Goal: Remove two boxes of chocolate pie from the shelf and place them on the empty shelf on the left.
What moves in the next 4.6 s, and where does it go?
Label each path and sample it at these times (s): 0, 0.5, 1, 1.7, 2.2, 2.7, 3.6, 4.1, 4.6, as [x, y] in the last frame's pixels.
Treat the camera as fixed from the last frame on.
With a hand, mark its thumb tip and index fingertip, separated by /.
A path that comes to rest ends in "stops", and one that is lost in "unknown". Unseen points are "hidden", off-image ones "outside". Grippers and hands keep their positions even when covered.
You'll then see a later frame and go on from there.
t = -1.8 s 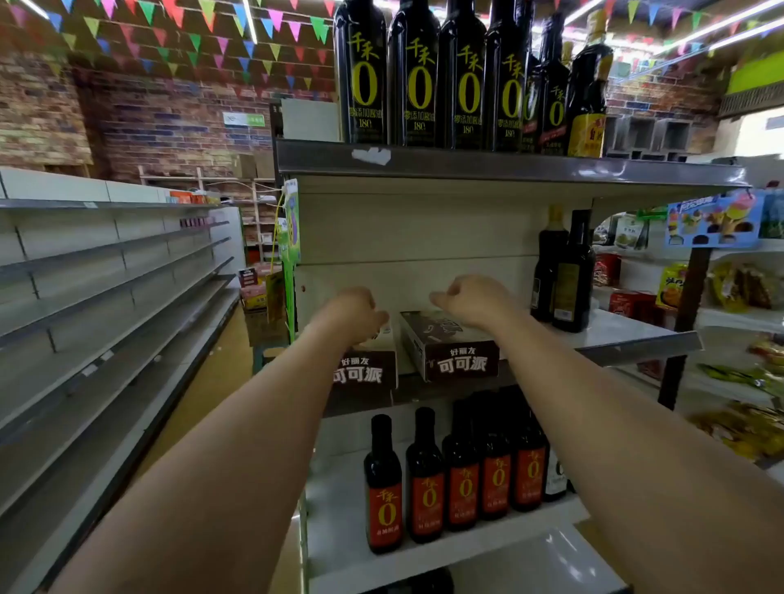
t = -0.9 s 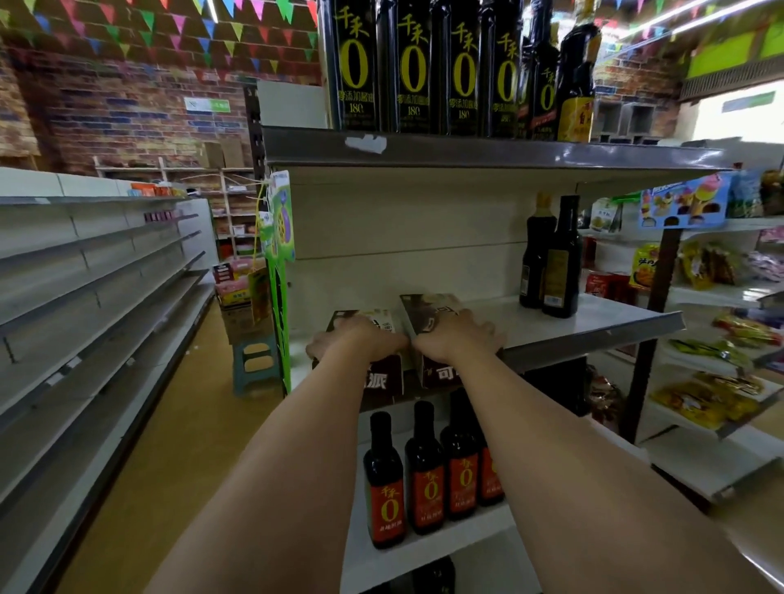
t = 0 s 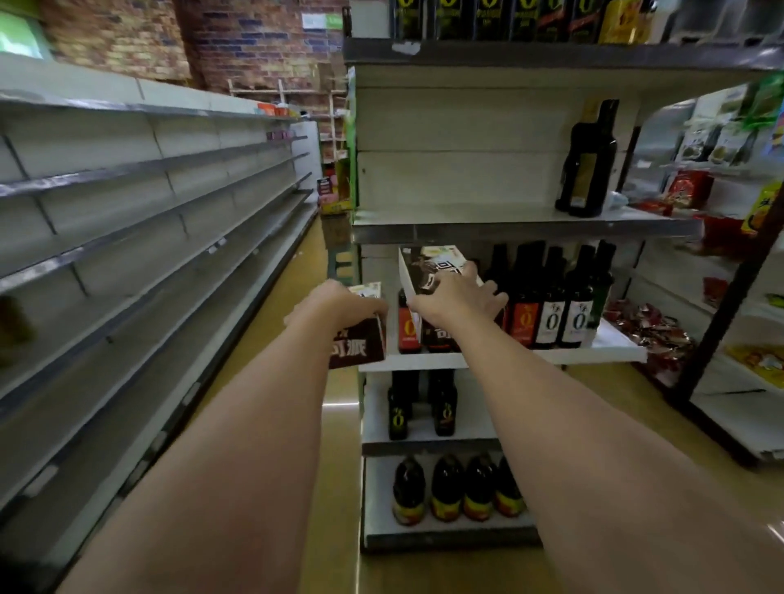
brown and white chocolate pie box: [355, 326] [230, 406] [169, 365] [212, 290] [228, 257] [229, 228] [246, 199] [222, 184] [193, 187]
brown and white chocolate pie box: [437, 291] [321, 366] [253, 338] [269, 270] [274, 246] [266, 221] [273, 193] [248, 179] [217, 180]
left hand: [392, 306]/[347, 309] [270, 391]/[232, 393] [202, 355]/[169, 358] [231, 284]/[212, 294] [242, 252]/[229, 260] [241, 225]/[229, 230] [255, 195]/[243, 200] [233, 180]/[221, 183] [205, 182]/[193, 185]
right hand: [409, 299]/[441, 284] [290, 378]/[321, 363] [225, 344]/[255, 332] [250, 272]/[267, 272] [258, 246]/[273, 248] [253, 220]/[266, 220] [265, 194]/[271, 193] [241, 180]/[246, 179] [214, 181]/[215, 178]

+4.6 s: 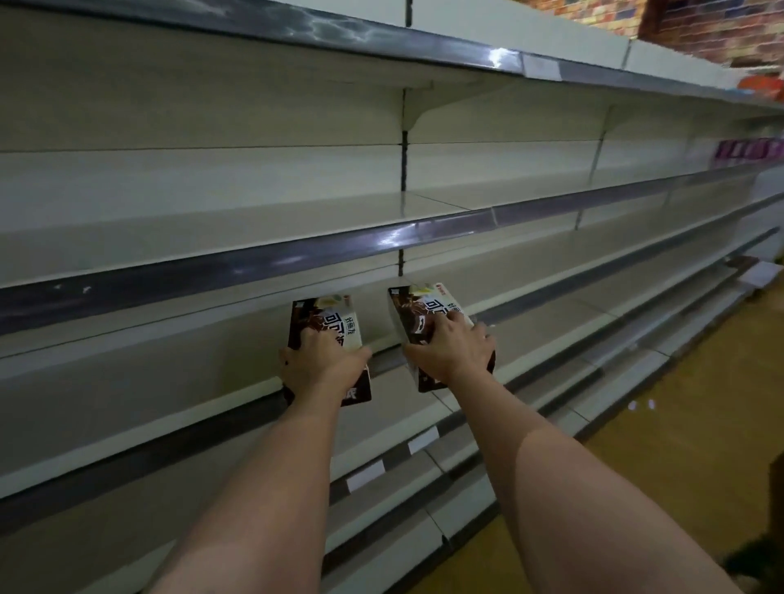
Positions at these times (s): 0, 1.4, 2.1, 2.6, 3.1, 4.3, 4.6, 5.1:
brown and white chocolate pie box: [328, 347] [321, 329] [270, 327] [231, 317] [230, 308] [231, 301] stops
brown and white chocolate pie box: [435, 332] [394, 319] [394, 319] [394, 319] [394, 319] [329, 325] [282, 329] [236, 334]
left hand: [367, 345]/[332, 338] [276, 340]/[283, 361] [224, 358]/[195, 344] [186, 340]/[174, 329] [205, 334]/[180, 324] [324, 328]/[328, 331] [266, 348]/[260, 350] [196, 341]/[152, 350]
right hand: [406, 344]/[434, 320] [326, 317]/[336, 341] [313, 324]/[320, 304] [278, 302]/[289, 296] [256, 316]/[271, 297] [372, 306]/[393, 288] [328, 323]/[335, 307] [292, 313]/[297, 294]

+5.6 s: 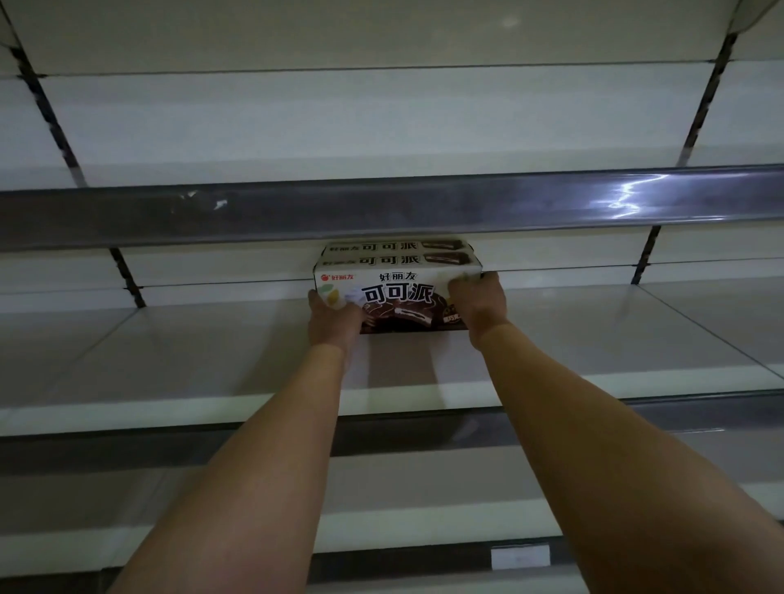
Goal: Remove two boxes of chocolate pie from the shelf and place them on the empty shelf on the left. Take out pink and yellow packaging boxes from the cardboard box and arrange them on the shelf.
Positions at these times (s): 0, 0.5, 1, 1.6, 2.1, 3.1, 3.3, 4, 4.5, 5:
left hand: [358, 301]/[330, 290] [369, 318]/[368, 321] [572, 340]/[547, 340] outside unknown
right hand: [457, 284]/[471, 279] [492, 293]/[513, 300] [686, 361]/[691, 352] unknown

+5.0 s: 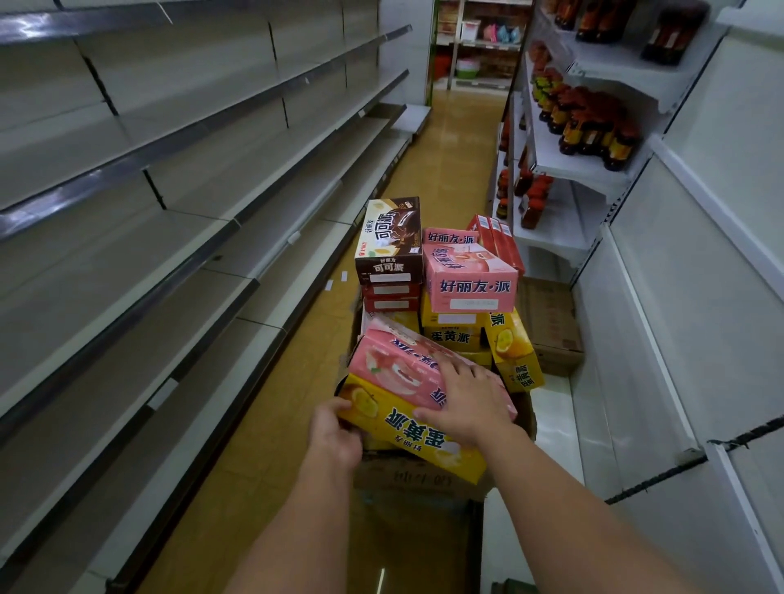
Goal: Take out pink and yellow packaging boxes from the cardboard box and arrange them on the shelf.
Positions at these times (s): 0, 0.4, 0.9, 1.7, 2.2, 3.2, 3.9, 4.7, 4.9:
pink strawberry pie box: [423, 371] [408, 372] [352, 419] outside outside hidden outside stops
yellow egg yolk pie box: [410, 431] [397, 435] [268, 469] outside outside hidden outside outside outside
left hand: [356, 404]/[358, 397] [400, 379]/[369, 403] [271, 402]/[243, 412] outside unknown
right hand: [410, 403]/[437, 348] [399, 406]/[425, 352] [328, 395]/[371, 370] outside outside unknown

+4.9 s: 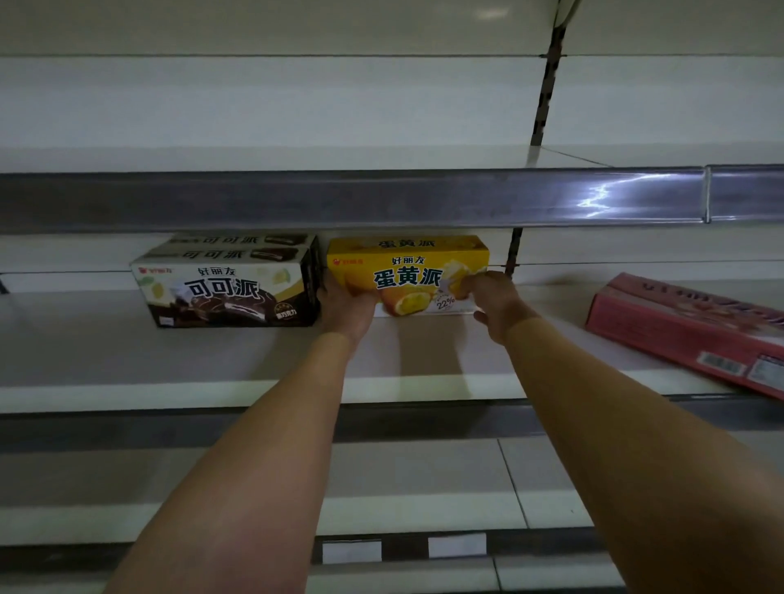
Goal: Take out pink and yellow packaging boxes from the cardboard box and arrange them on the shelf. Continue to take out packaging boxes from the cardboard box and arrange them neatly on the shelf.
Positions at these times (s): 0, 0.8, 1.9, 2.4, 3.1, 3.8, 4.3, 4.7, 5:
pink strawberry pie box: [695, 333] [710, 338] [633, 299] [575, 279] [577, 276] [590, 276] stops
left hand: [392, 289]/[341, 265] [513, 310]/[504, 300] [576, 320]/[561, 309] [545, 296]/[526, 275] [543, 296]/[518, 279] [724, 364]/[684, 342] outside unknown
right hand: [454, 291]/[457, 283] [725, 306]/[727, 296] [762, 295]/[738, 304] [645, 293]/[641, 291] [645, 294]/[657, 285] outside outside unknown

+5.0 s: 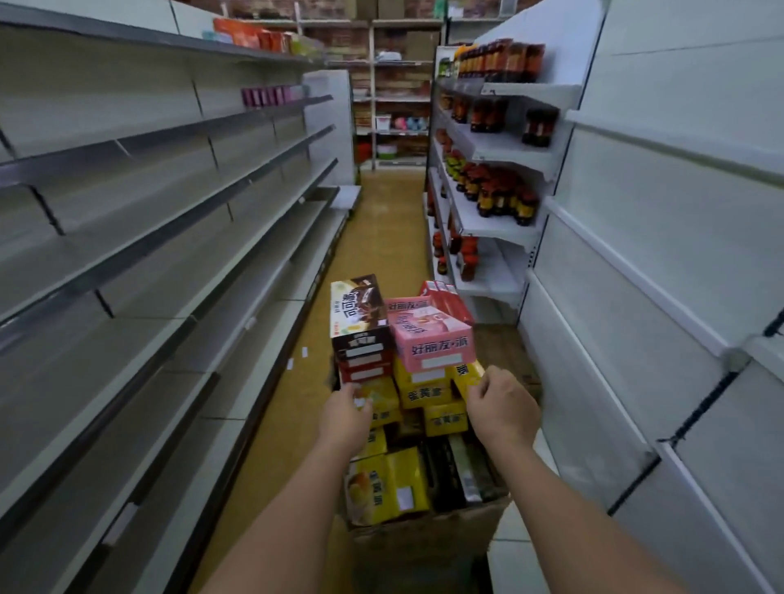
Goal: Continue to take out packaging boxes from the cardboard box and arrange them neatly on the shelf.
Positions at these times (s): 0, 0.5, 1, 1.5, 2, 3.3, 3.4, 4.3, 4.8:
brown and white chocolate pie box: [359, 314] [356, 312] [359, 315] [354, 331] [233, 445] hidden hidden hidden hidden
pink strawberry pie box: [430, 338] [424, 334] [425, 339] [418, 337] [311, 369] outside outside outside outside
left hand: [367, 393]/[358, 381] [346, 335]/[310, 336] [343, 327]/[339, 340] [330, 343]/[309, 348] [188, 450]/[181, 463] unknown
right hand: [483, 380]/[486, 392] [462, 314]/[457, 338] [441, 325]/[445, 338] [436, 351]/[430, 342] [340, 386]/[320, 378] unknown

